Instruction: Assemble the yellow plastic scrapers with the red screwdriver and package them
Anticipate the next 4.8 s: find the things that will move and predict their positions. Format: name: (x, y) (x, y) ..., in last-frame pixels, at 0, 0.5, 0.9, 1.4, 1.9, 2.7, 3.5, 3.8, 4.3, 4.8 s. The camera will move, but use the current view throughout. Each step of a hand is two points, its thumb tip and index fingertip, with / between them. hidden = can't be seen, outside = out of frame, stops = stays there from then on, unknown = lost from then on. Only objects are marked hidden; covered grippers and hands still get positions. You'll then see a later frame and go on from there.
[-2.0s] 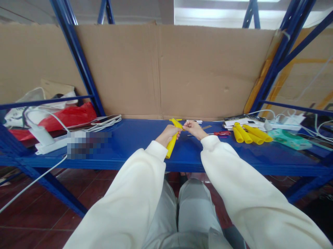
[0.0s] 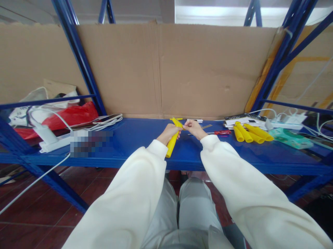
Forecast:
red-handled screwdriver: (219, 133) (219, 133) (219, 133) (219, 133) (217, 133) (215, 132) (210, 132) (209, 131) (209, 131) (207, 129)
left hand: (182, 129)/(181, 130) (182, 128)/(181, 129) (183, 129)/(181, 129) (181, 129)/(179, 129) (177, 132)/(177, 132) (177, 133)/(176, 132) (177, 134)/(176, 133) (176, 134)/(177, 133) (177, 133)/(177, 134) (173, 134)/(173, 134)
right hand: (180, 126)/(185, 126) (181, 125)/(184, 124) (181, 126)/(184, 123) (185, 119)/(188, 118) (213, 129)/(214, 130) (214, 134)/(213, 132) (207, 134)/(207, 132) (208, 133)/(207, 132) (208, 132)/(206, 131) (206, 130)/(202, 128)

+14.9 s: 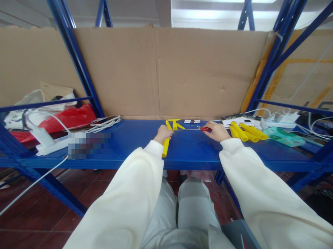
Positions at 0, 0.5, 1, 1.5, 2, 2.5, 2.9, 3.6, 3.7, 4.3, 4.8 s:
left hand: (172, 133)/(172, 134) (172, 133)/(172, 134) (172, 134)/(172, 134) (172, 134)/(172, 134) (172, 133)/(172, 134) (172, 129)/(173, 134) (172, 125)/(173, 132) stops

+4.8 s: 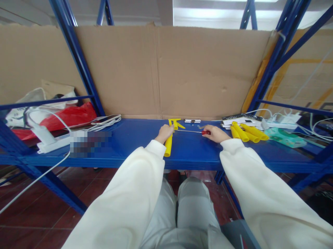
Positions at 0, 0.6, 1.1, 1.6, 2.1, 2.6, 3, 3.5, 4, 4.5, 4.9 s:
yellow plastic scraper handle: (169, 138) (169, 137) (170, 133) (182, 124) (181, 125) (180, 126) (183, 126) stops
left hand: (172, 125)/(173, 131) (174, 128)/(175, 129) (173, 129)/(174, 122) (176, 131)/(183, 124) (174, 133)/(182, 128) (175, 132)/(182, 127) (178, 133)/(183, 128) stops
right hand: (203, 134)/(204, 134) (202, 134)/(203, 135) (203, 135)/(203, 134) (203, 133)/(203, 134) (203, 131)/(201, 132) (197, 129)/(194, 126) (193, 127)/(191, 126) (193, 128)/(191, 129) (187, 126)/(187, 128) (186, 130)/(186, 131) (185, 130)/(185, 131)

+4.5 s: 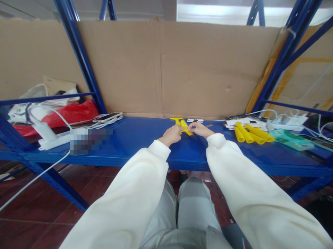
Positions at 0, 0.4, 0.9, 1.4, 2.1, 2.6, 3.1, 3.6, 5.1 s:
yellow plastic scraper handle: (186, 128) (186, 127) (186, 127) (185, 126) (177, 131) (179, 138) (179, 137) (179, 138) (179, 135)
thin metal scraper blade: hidden hidden hidden hidden hidden (202, 125) (202, 126) (202, 125) (191, 125)
left hand: (180, 133)/(185, 129) (180, 133)/(185, 128) (180, 132)/(185, 127) (180, 133)/(187, 127) (182, 127)/(185, 116) (187, 132)/(186, 121) (187, 131)/(185, 120) (187, 132)/(186, 121) (186, 129)/(187, 122)
right hand: (188, 130)/(188, 131) (187, 130)/(187, 130) (188, 126)/(190, 125) (187, 127)/(189, 124) (204, 126)/(201, 124) (201, 127)/(198, 126) (202, 127)/(199, 127) (203, 127)/(199, 126) (187, 120)/(189, 122)

